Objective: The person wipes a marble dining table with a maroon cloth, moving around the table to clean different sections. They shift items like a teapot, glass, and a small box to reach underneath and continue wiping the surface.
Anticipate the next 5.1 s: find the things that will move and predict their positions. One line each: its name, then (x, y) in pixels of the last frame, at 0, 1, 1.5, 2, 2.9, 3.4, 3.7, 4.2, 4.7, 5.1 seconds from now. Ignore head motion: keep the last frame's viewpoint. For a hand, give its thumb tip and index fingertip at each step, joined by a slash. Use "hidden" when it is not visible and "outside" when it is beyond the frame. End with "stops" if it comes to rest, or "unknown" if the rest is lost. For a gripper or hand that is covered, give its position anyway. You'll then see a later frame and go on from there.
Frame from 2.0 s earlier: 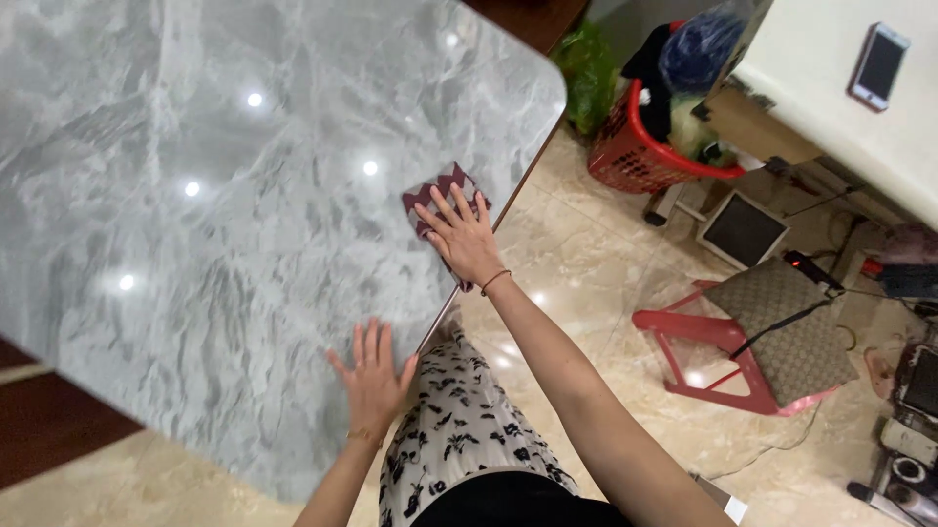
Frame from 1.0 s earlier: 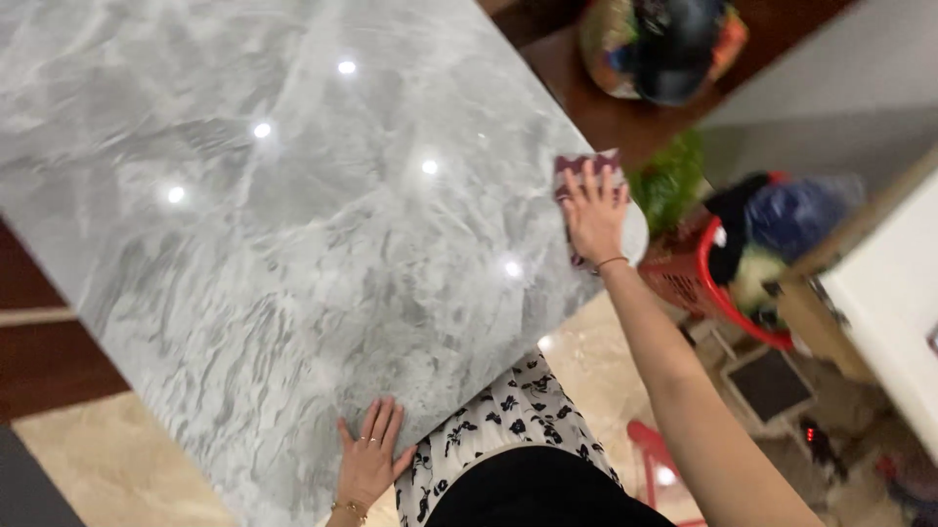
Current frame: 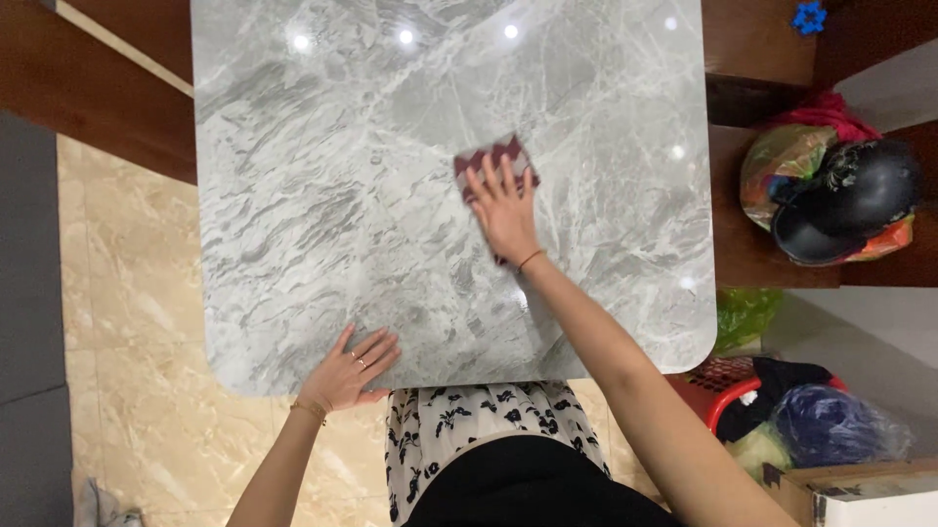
maroon zigzag cloth: (495, 173) (470, 239) (570, 250) (300, 240) (563, 220) (442, 175) (337, 181) (348, 147) (501, 145) (513, 149)
left hand: (392, 390)/(401, 351) (513, 228)/(466, 203) (607, 271)/(599, 218) (347, 236)/(298, 205) (595, 244)/(596, 194) (478, 181)/(457, 137) (371, 178)/(335, 144) (381, 140)/(344, 106) (537, 156)/(520, 109) (462, 165)/(445, 131)
right hand: (470, 201)/(466, 168) (551, 254)/(551, 225) (650, 270)/(657, 240) (547, 246)/(541, 216) (588, 258)/(587, 228) (546, 242)/(546, 211) (530, 239)/(526, 209) (534, 230)/(528, 202) (547, 208)/(544, 180) (509, 178)/(510, 145)

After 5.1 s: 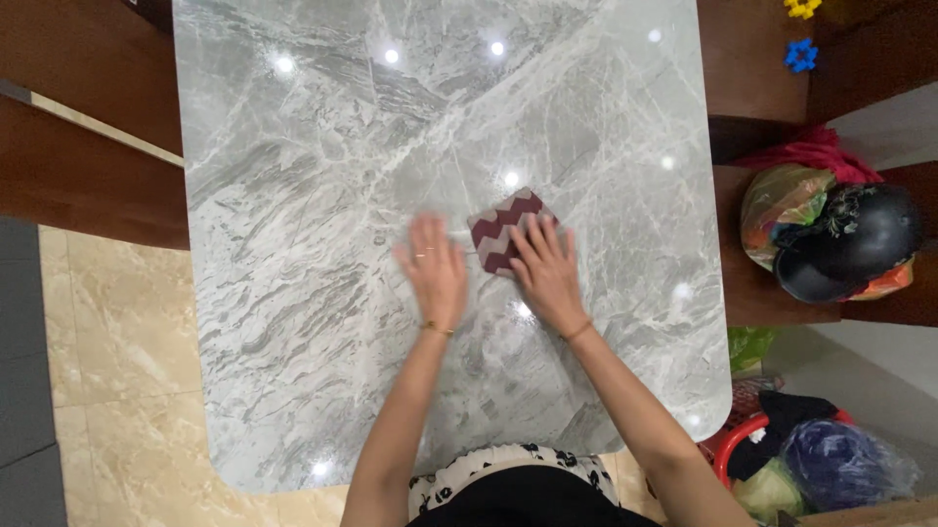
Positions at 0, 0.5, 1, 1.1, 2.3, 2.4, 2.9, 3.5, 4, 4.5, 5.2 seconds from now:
maroon zigzag cloth: (513, 233) (421, 174) (543, 141) (543, 193) (600, 176) (604, 149) (585, 295) (554, 143) (600, 184) (521, 48) (472, 194)
left hand: (461, 249)/(443, 217) (423, 247)/(395, 222) (420, 244)/(393, 219) (420, 244)/(393, 219) (419, 246)/(392, 223) (419, 247)/(392, 224) (420, 243)/(391, 220) (415, 242)/(385, 219) (413, 240)/(385, 216) (415, 239)/(388, 214) (415, 252)/(392, 226)
right hand: (510, 261)/(510, 229) (412, 199)/(398, 166) (525, 162)/(528, 127) (529, 220)/(527, 186) (583, 198)/(586, 164) (585, 170)/(591, 136) (574, 325)/(562, 293) (535, 167)/(535, 132) (583, 209)/(581, 173) (501, 70)/(508, 34) (461, 226)/(451, 193)

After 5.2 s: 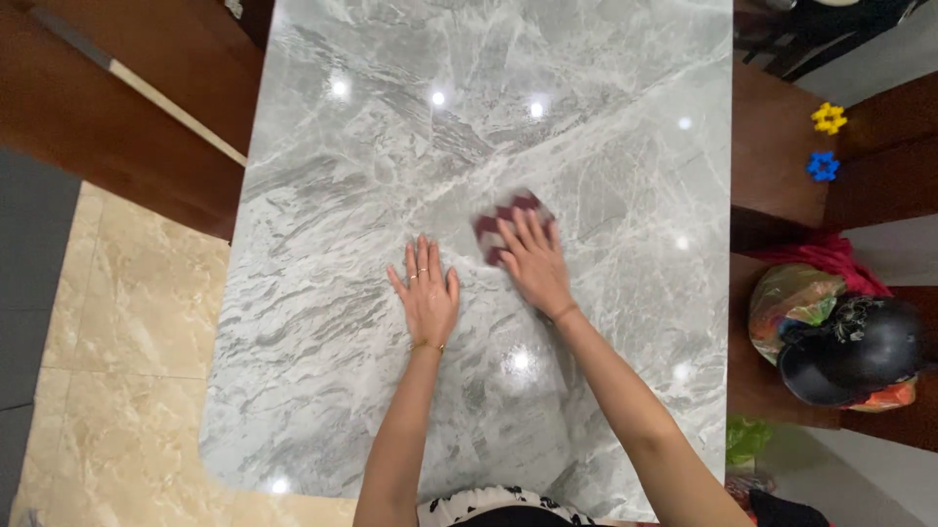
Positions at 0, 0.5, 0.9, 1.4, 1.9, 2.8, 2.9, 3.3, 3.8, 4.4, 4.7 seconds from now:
maroon zigzag cloth: (514, 228) (505, 395) (401, 411) (319, 354) (248, 522) (264, 252) (258, 278) (251, 436) (252, 366) (264, 255) (272, 180)
left hand: (453, 273)/(436, 245) (404, 352)/(403, 333) (273, 432)/(236, 431) (240, 453)/(225, 433) (187, 463)/(209, 440) (192, 462)/(208, 436) (195, 464)/(208, 433) (200, 501)/(221, 458) (189, 516)/(208, 463) (163, 422)/(182, 377) (200, 336)/(199, 284)
right hand: (500, 255)/(496, 224) (495, 425)/(485, 392) (402, 444)/(377, 419) (315, 386)/(300, 355) outside (253, 277)/(244, 242) (249, 303)/(239, 268) (236, 461)/(231, 424) (234, 390)/(237, 354) (246, 272)/(251, 239) (253, 196)/(257, 164)

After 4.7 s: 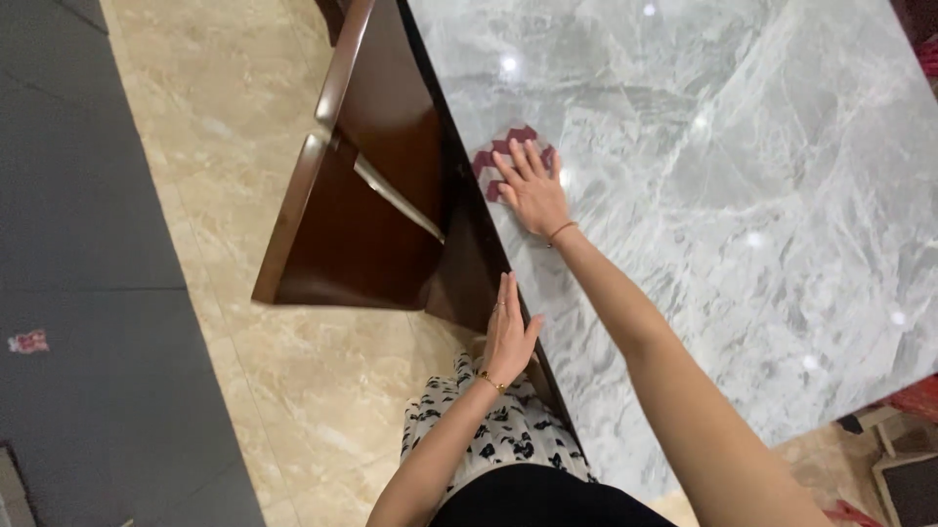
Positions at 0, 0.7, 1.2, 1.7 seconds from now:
maroon zigzag cloth: (513, 164) (539, 149) (585, 47) (570, 86)
left hand: (537, 316)/(511, 273) (504, 187)/(475, 161) (519, 127)/(491, 100) (515, 120)/(489, 98)
right hand: (499, 185)/(492, 155) (521, 166)/(521, 135) (562, 64)/(570, 35) (549, 104)/(556, 71)

